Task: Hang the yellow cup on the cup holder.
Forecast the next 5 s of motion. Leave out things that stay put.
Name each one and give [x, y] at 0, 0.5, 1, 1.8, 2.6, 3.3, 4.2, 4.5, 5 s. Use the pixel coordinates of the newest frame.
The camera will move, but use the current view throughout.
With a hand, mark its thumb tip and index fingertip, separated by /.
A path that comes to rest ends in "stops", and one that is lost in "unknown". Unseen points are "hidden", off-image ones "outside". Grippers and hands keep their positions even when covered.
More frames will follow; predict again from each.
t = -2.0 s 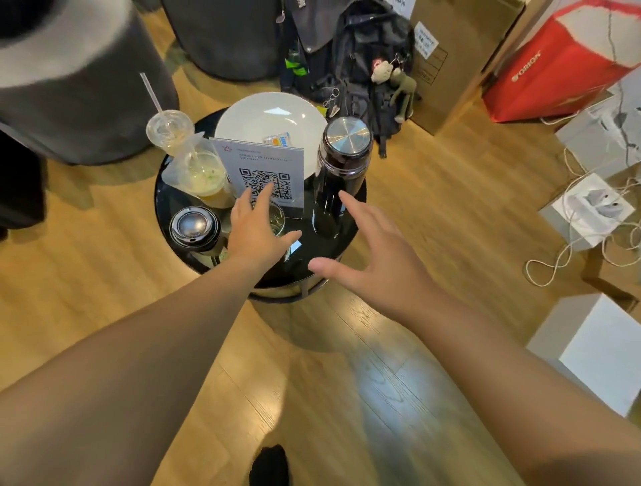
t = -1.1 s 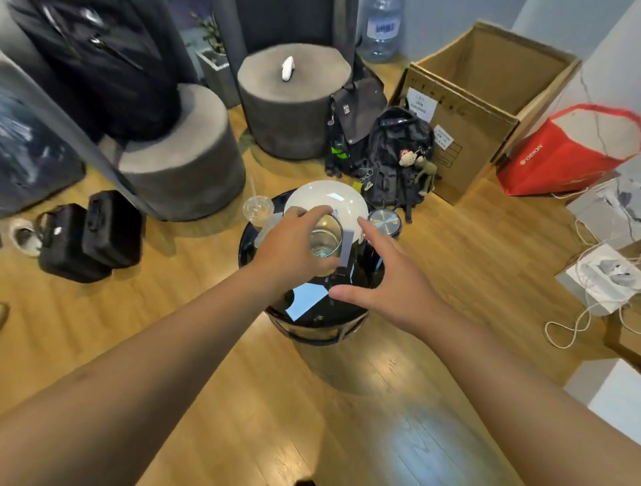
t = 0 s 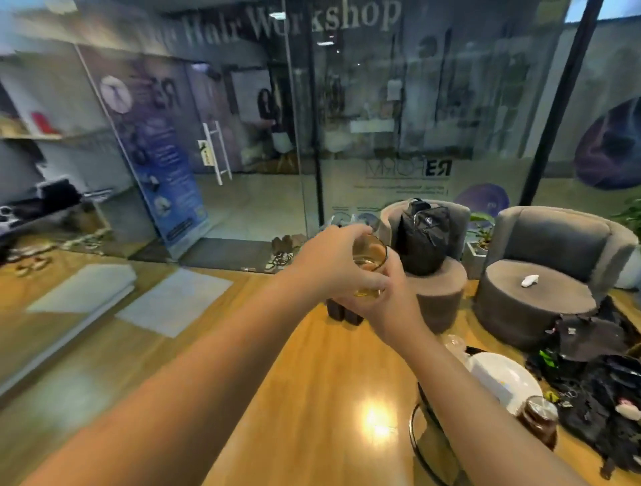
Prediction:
pale yellow glass cup: [368, 264] outside hidden hidden hidden hidden hidden hidden hidden
left hand: [392, 280]/[374, 229] outside unknown
right hand: [339, 297]/[362, 252] outside unknown

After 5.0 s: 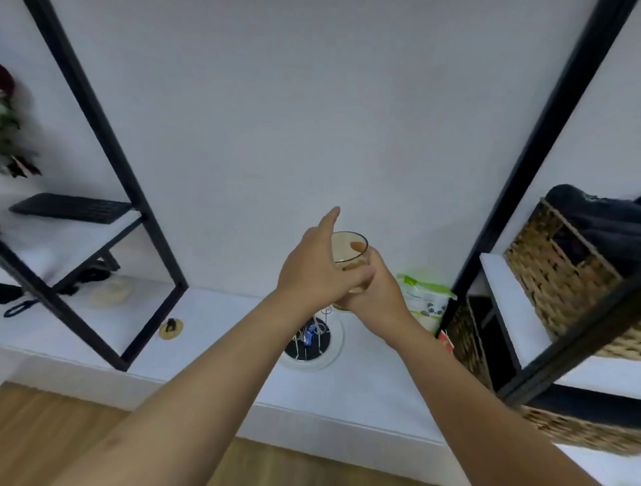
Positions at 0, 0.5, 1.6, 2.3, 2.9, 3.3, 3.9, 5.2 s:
pale yellow glass cup: [349, 259] [322, 285] [321, 338] [331, 346] [310, 334] [301, 333] [298, 337] [300, 339]
left hand: [373, 267]/[337, 206] [343, 284]/[334, 229] [280, 324]/[280, 304] [290, 326]/[284, 307] [288, 341]/[286, 315] [288, 342]/[286, 316] [289, 339]/[287, 315] [280, 321]/[281, 312]
right hand: [326, 299]/[344, 251] [366, 281]/[327, 274] [338, 339]/[320, 341] [341, 345]/[350, 338] [305, 333]/[326, 316] [296, 334]/[310, 313] [293, 339]/[306, 316] [295, 343]/[306, 324]

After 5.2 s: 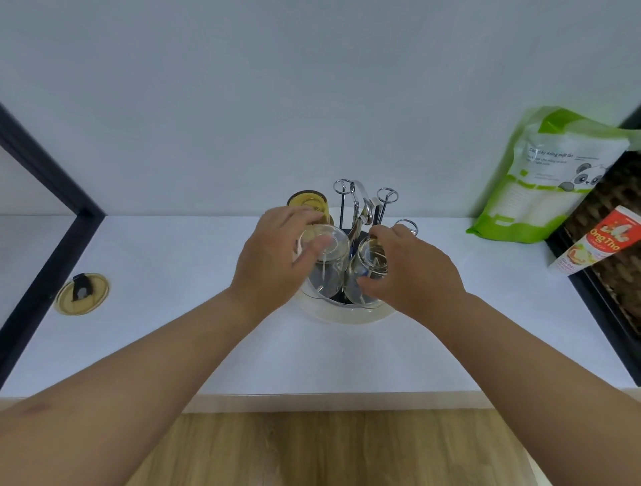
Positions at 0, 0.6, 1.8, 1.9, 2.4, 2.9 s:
pale yellow glass cup: [369, 265] [391, 258] [393, 234] stops
clear plastic cup: [324, 259] [352, 270] stops
dark amber glass with lettering: [309, 206] [308, 243] [308, 247] stops
left hand: [324, 233]/[319, 216] [308, 227]/[311, 205] [317, 246]/[314, 208] [318, 247]/[314, 209] [321, 250]/[314, 211] [314, 245]/[308, 209]
right hand: [359, 274]/[371, 235] [385, 268]/[390, 222] [342, 287]/[363, 236] [342, 286]/[364, 234] [340, 287]/[363, 234] [341, 290]/[369, 232]

